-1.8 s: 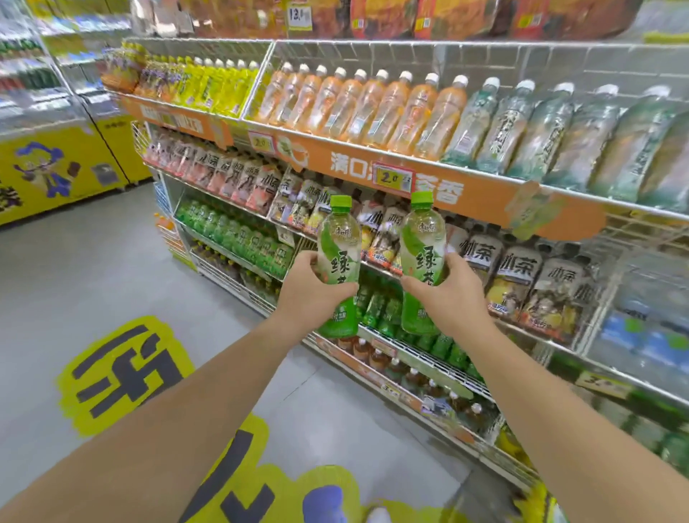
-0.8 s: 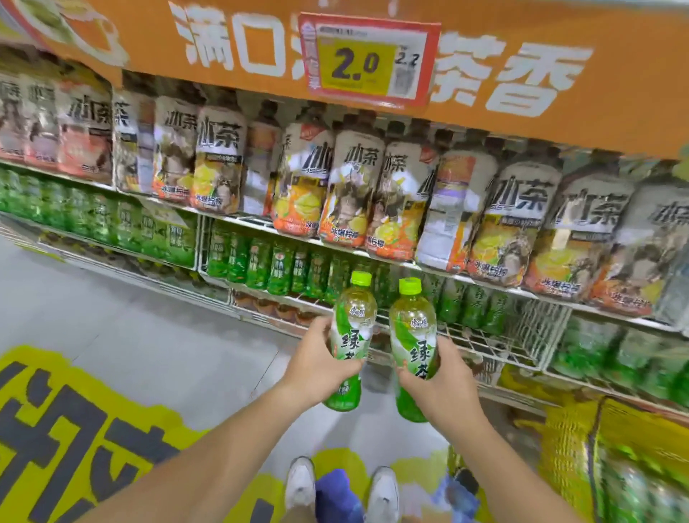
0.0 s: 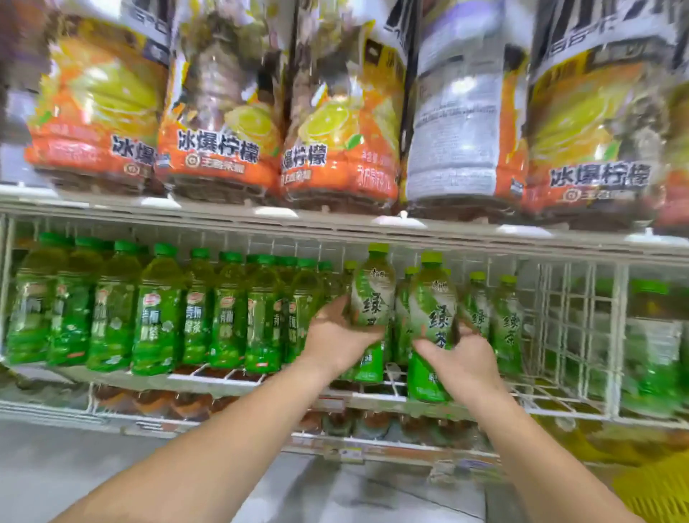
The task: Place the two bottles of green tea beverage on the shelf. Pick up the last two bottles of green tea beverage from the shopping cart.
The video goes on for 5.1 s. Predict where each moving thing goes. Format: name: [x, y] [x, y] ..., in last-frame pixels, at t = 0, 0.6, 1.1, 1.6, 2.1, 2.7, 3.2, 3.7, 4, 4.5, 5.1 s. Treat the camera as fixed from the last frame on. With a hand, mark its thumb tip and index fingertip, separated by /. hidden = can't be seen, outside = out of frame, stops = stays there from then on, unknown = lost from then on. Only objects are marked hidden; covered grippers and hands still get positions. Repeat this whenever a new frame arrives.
green tea bottle: [372, 315] [358, 309] [362, 309] [364, 311] [362, 321] stops
green tea bottle: [432, 327] [399, 313] [397, 314] [397, 314] [398, 326] stops
left hand: [385, 335]/[372, 314] [373, 323]/[356, 320] [376, 334]/[355, 320] [365, 356]/[356, 319] [373, 397]/[368, 340] outside/[456, 411] unknown
right hand: [414, 338]/[442, 323] [383, 327]/[414, 312] [390, 334]/[416, 313] [389, 354]/[415, 325] [407, 402]/[430, 344] outside/[682, 495] unknown

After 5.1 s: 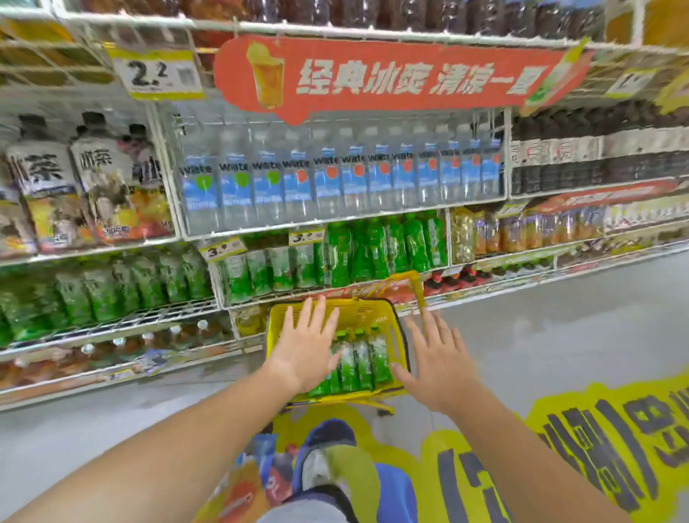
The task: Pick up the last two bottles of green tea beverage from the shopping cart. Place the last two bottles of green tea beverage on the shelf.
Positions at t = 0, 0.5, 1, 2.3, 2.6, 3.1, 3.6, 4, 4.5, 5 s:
green tea bottle: hidden [323, 347] [317, 364] [347, 291] [358, 237] [344, 94] [167, 132] outside hidden outside
green tea bottle: hidden [377, 337] [376, 350] [390, 294] [410, 251] [439, 114] [309, 101] outside outside outside
left hand: [343, 348]/[335, 303] [338, 367]/[323, 337] [322, 365]/[304, 364] [360, 311]/[345, 303] [379, 259]/[360, 246] [389, 110]/[335, 90] [228, 119]/[113, 122] outside unknown
right hand: [393, 359]/[410, 317] [368, 364]/[372, 343] [368, 363]/[385, 348] [383, 309]/[389, 299] [400, 271]/[406, 251] [428, 126]/[447, 85] [304, 137]/[304, 81] outside outside outside

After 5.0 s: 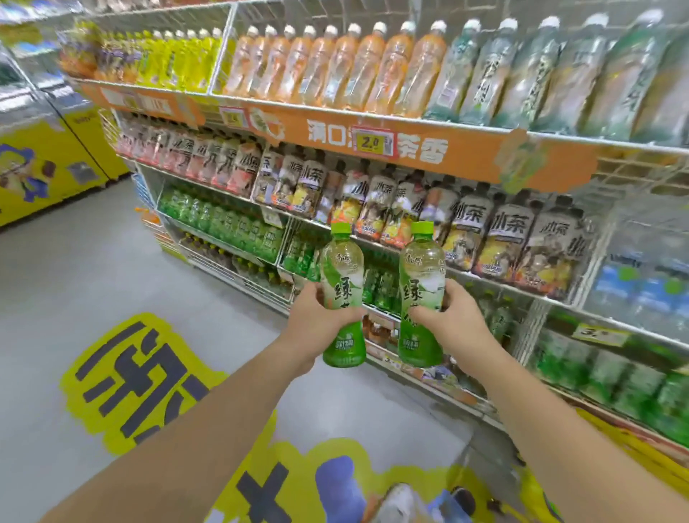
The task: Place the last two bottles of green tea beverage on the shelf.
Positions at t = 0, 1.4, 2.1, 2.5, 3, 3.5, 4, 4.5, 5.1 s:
green tea bottle: [342, 295] [439, 310] [454, 308] stops
green tea bottle: [421, 294] [470, 323] [475, 315] stops
left hand: [366, 313]/[342, 297] [443, 320]/[436, 312] [460, 315]/[447, 301] [458, 318]/[444, 316] [451, 319]/[441, 316] [445, 322]/[443, 316] [431, 335]/[430, 328] [422, 347]/[425, 325] [450, 338]/[463, 307]
right hand: [408, 310]/[419, 285] [457, 322]/[466, 325] [467, 317]/[487, 310] [464, 317]/[482, 313] [461, 321]/[481, 318] [456, 330]/[476, 323] [449, 346]/[465, 336] [444, 360]/[459, 349] [462, 351]/[488, 336]

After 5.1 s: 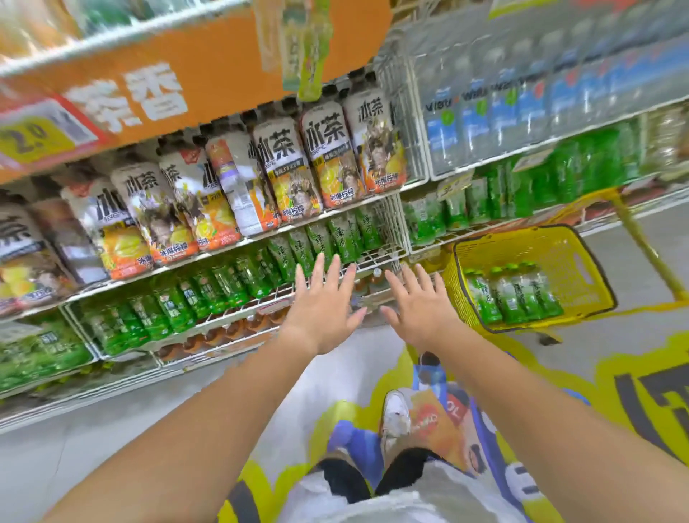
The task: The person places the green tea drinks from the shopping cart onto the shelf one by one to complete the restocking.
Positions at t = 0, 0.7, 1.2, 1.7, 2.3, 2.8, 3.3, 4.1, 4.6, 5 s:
green tea bottle: hidden hidden hidden hidden [509, 295] [509, 295] [509, 295] [506, 294] [510, 282] [558, 253]
green tea bottle: hidden hidden hidden hidden [532, 290] [532, 290] [532, 290] [526, 291] [539, 286] [581, 251]
left hand: [367, 305]/[351, 261] [489, 410]/[485, 312] outside outside [623, 221]/[590, 186] [548, 279]/[524, 260] [523, 299]/[499, 281] [521, 301]/[497, 293] [522, 291]/[507, 282] [564, 264]/[556, 253]
right hand: [382, 304]/[390, 267] [518, 425]/[550, 367] outside outside [688, 217]/[676, 198] [589, 264]/[578, 249] [540, 298]/[534, 280] [521, 298]/[530, 287] [539, 293]/[537, 285] [582, 259]/[578, 244]

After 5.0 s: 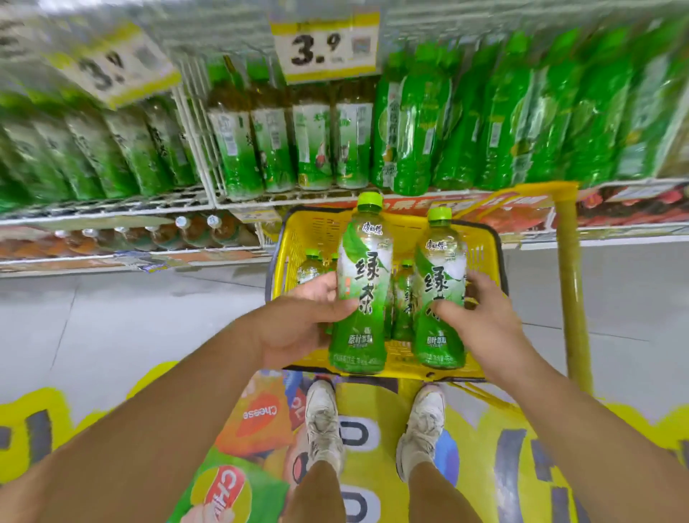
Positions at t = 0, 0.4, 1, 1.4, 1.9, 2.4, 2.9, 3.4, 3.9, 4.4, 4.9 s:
green tea bottle: [364, 284] [356, 278] hidden hidden hidden hidden hidden hidden outside [18, 183] [135, 142]
green tea bottle: [439, 288] [556, 271] hidden hidden hidden hidden hidden hidden outside [78, 187] [139, 147]
left hand: [357, 310]/[374, 280] [370, 374]/[406, 286] unknown
right hand: [431, 303]/[448, 272] [513, 309]/[557, 231] unknown

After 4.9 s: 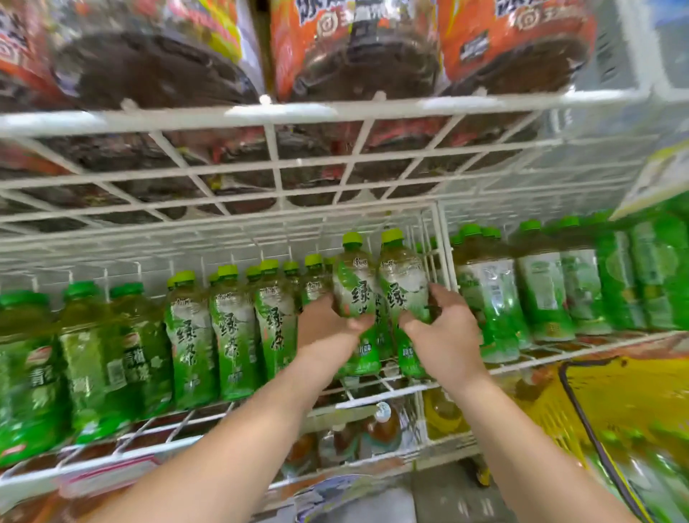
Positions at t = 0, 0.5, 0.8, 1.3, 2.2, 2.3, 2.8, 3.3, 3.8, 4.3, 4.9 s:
left hand: [374, 314]/[340, 297] [373, 314]/[339, 297] [380, 315]/[343, 305] [350, 340]/[354, 330] [362, 359]/[345, 350] [365, 368]/[347, 348] [365, 411]/[345, 358] [348, 481]/[323, 379] unknown
right hand: [402, 316]/[416, 301] [393, 309]/[425, 287] [396, 312]/[414, 297] [400, 316]/[417, 313] [388, 353]/[404, 335] [390, 360]/[401, 337] [390, 410]/[400, 373] [458, 455]/[448, 401] unknown

